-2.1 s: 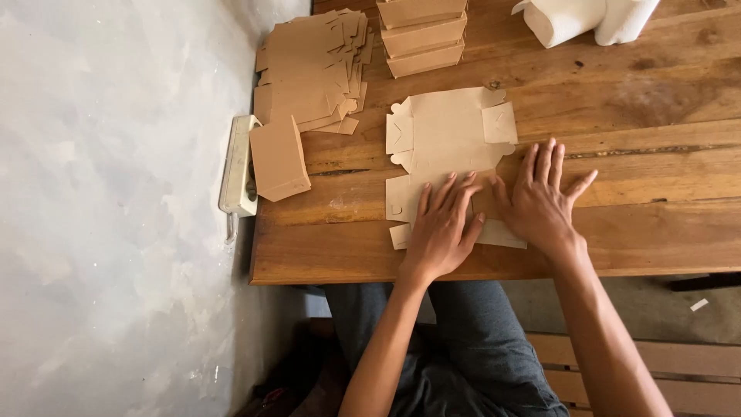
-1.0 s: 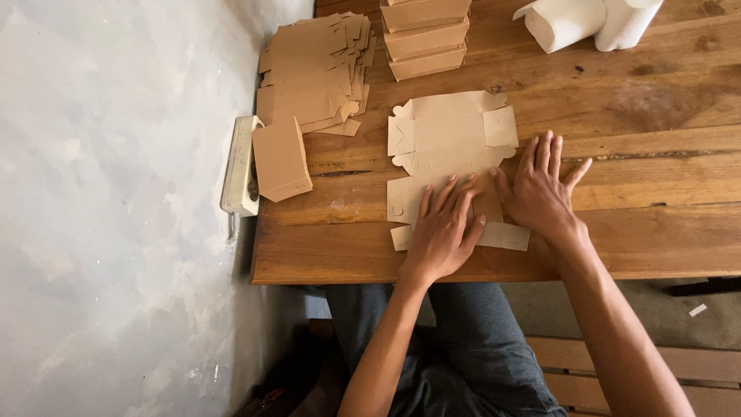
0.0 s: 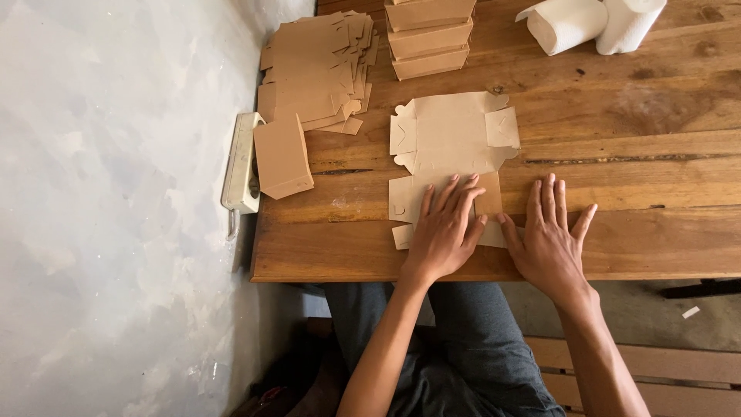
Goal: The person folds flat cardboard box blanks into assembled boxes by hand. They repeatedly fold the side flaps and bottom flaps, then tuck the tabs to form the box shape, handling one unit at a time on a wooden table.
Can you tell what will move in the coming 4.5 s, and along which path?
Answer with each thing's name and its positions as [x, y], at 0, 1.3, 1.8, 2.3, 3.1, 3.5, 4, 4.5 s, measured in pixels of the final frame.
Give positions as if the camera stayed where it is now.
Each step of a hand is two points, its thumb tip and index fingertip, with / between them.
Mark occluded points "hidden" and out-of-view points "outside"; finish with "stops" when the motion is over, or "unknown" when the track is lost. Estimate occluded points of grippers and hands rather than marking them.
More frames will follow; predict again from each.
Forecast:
flat cardboard box blank: [453, 171] [456, 173] [456, 173] [455, 171] [454, 172] [458, 172] [468, 179] [467, 179]
left hand: [484, 219]/[483, 191] [487, 219]/[486, 192] [487, 219]/[486, 192] [489, 219]/[485, 195] [408, 205]/[392, 180] [421, 221]/[421, 195] [437, 234]/[440, 212] [436, 224]/[397, 180]
right hand: [499, 215]/[536, 185] [497, 206]/[534, 169] [497, 207]/[533, 170] [495, 171]/[532, 138] [502, 215]/[508, 175] [457, 230]/[459, 191] [439, 222]/[465, 192] [439, 222]/[466, 192]

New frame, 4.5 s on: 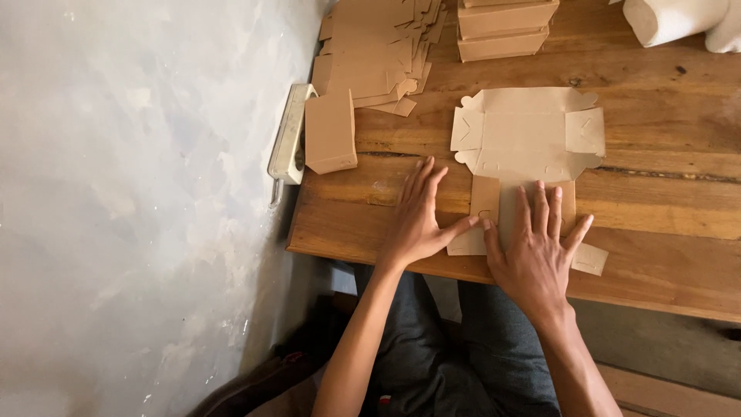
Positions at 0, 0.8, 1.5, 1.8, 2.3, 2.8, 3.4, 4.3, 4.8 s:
left hand: [482, 222]/[446, 169] [477, 174]/[433, 126] [475, 228]/[436, 148] [478, 210]/[430, 141] [475, 180]/[425, 131] [477, 207]/[432, 139] [473, 223]/[433, 144] [474, 181]/[429, 126] [473, 226]/[431, 156]
right hand: [484, 220]/[519, 191] [487, 224]/[508, 182] [489, 225]/[496, 198] stops

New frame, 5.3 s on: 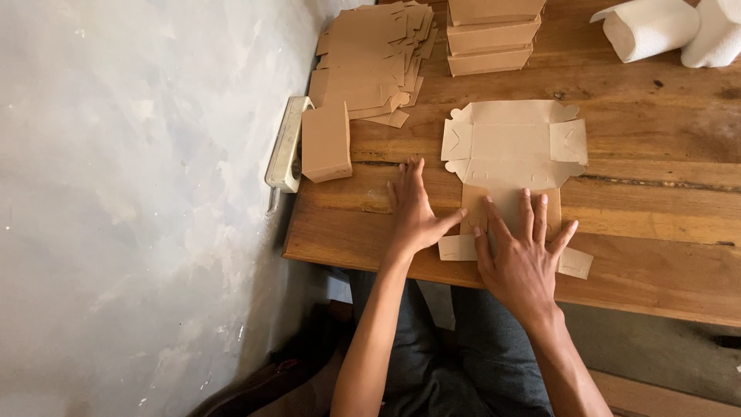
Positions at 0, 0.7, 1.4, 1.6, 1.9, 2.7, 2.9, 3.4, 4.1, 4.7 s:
left hand: [467, 214]/[421, 158] [464, 189]/[424, 140] [464, 230]/[425, 165] [466, 220]/[423, 162] [467, 203]/[424, 150] [465, 209]/[426, 153] [462, 231]/[424, 170] [467, 218]/[424, 163] [464, 191]/[426, 143] [464, 234]/[427, 175]

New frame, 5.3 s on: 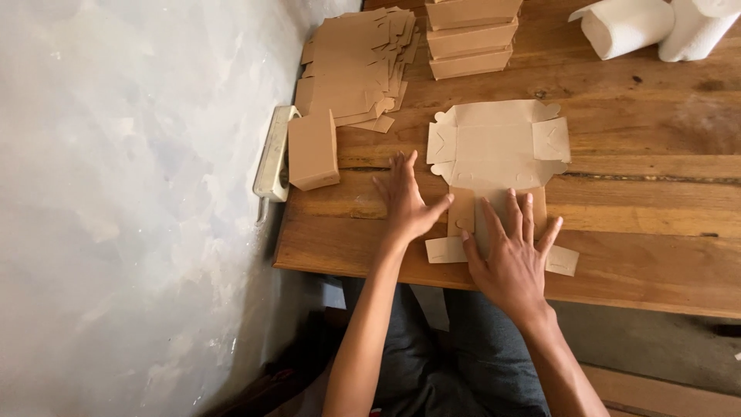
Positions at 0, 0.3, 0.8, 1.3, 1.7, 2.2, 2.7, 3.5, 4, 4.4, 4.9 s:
flat cardboard box blank: [496, 186] [495, 183] [496, 185] [497, 186] [496, 185] [499, 192] [497, 209] [485, 253] [475, 259] stops
left hand: [453, 200]/[414, 151] [452, 196]/[418, 146] [453, 235]/[419, 175] [454, 207]/[417, 158] [459, 189]/[430, 142] [445, 214]/[460, 195] [427, 239]/[424, 238] [509, 255]/[489, 204] [510, 259]/[490, 200] [512, 258]/[505, 210] [511, 254]/[502, 207]
right hand: [463, 235]/[481, 205] [503, 218]/[504, 200] [497, 240]/[500, 209] [498, 240]/[500, 210] [521, 241]/[501, 214] [567, 227]/[542, 201] [580, 233]/[584, 235] [539, 211]/[548, 203] [514, 228]/[515, 213] [511, 247]/[534, 204] [508, 202]/[542, 156]

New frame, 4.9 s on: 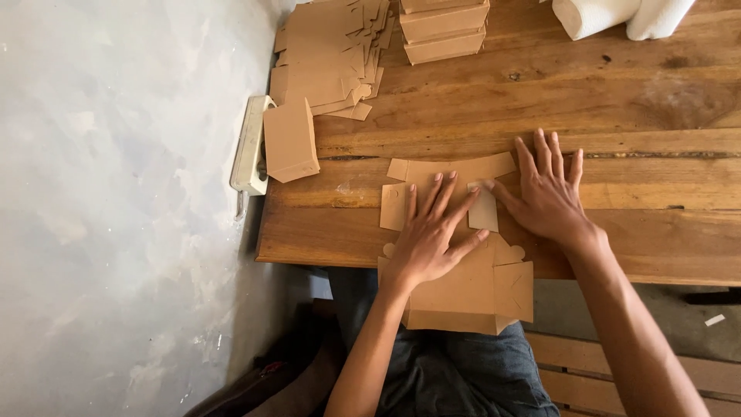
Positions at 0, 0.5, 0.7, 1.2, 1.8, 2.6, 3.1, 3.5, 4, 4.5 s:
left hand: [488, 235]/[479, 189] [478, 219]/[476, 185] stops
right hand: [485, 185]/[517, 138] [488, 181]/[527, 142] [486, 205]/[530, 163] [489, 229]/[528, 180] [485, 173]/[526, 122] [491, 233]/[532, 170] [488, 202]/[531, 146] [485, 176]/[526, 124] [495, 217]/[527, 157] [496, 232]/[531, 174]

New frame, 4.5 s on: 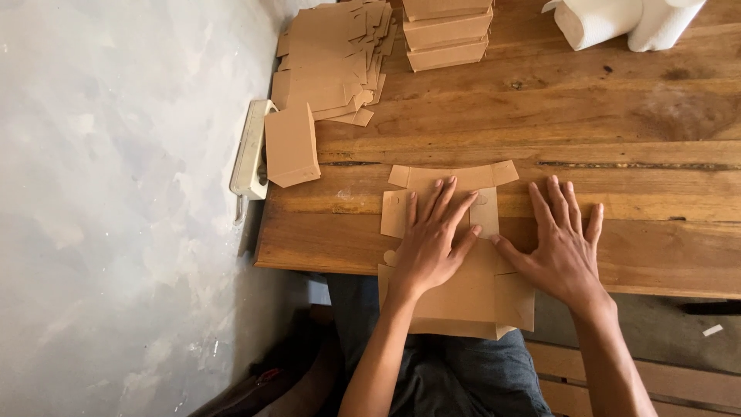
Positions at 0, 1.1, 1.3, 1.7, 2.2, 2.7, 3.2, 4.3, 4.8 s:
flat cardboard box blank: [456, 248] [458, 252] [457, 251] [457, 251] [456, 250] [457, 251] [449, 245] [438, 252] [445, 252]
left hand: [478, 230]/[475, 192] [478, 232]/[483, 204] [478, 231]/[481, 206] [478, 231]/[481, 205] [477, 231]/[482, 205] [478, 232]/[481, 209] [401, 213]/[382, 191] [400, 237]/[403, 211] [407, 205]/[388, 157]
right hand: [497, 240]/[533, 182] [488, 177]/[534, 128] [492, 183]/[535, 135] [495, 218]/[536, 161] [492, 223]/[536, 165] [493, 187]/[537, 134] [492, 228]/[488, 176] [428, 243]/[410, 211] [433, 241]/[416, 210]

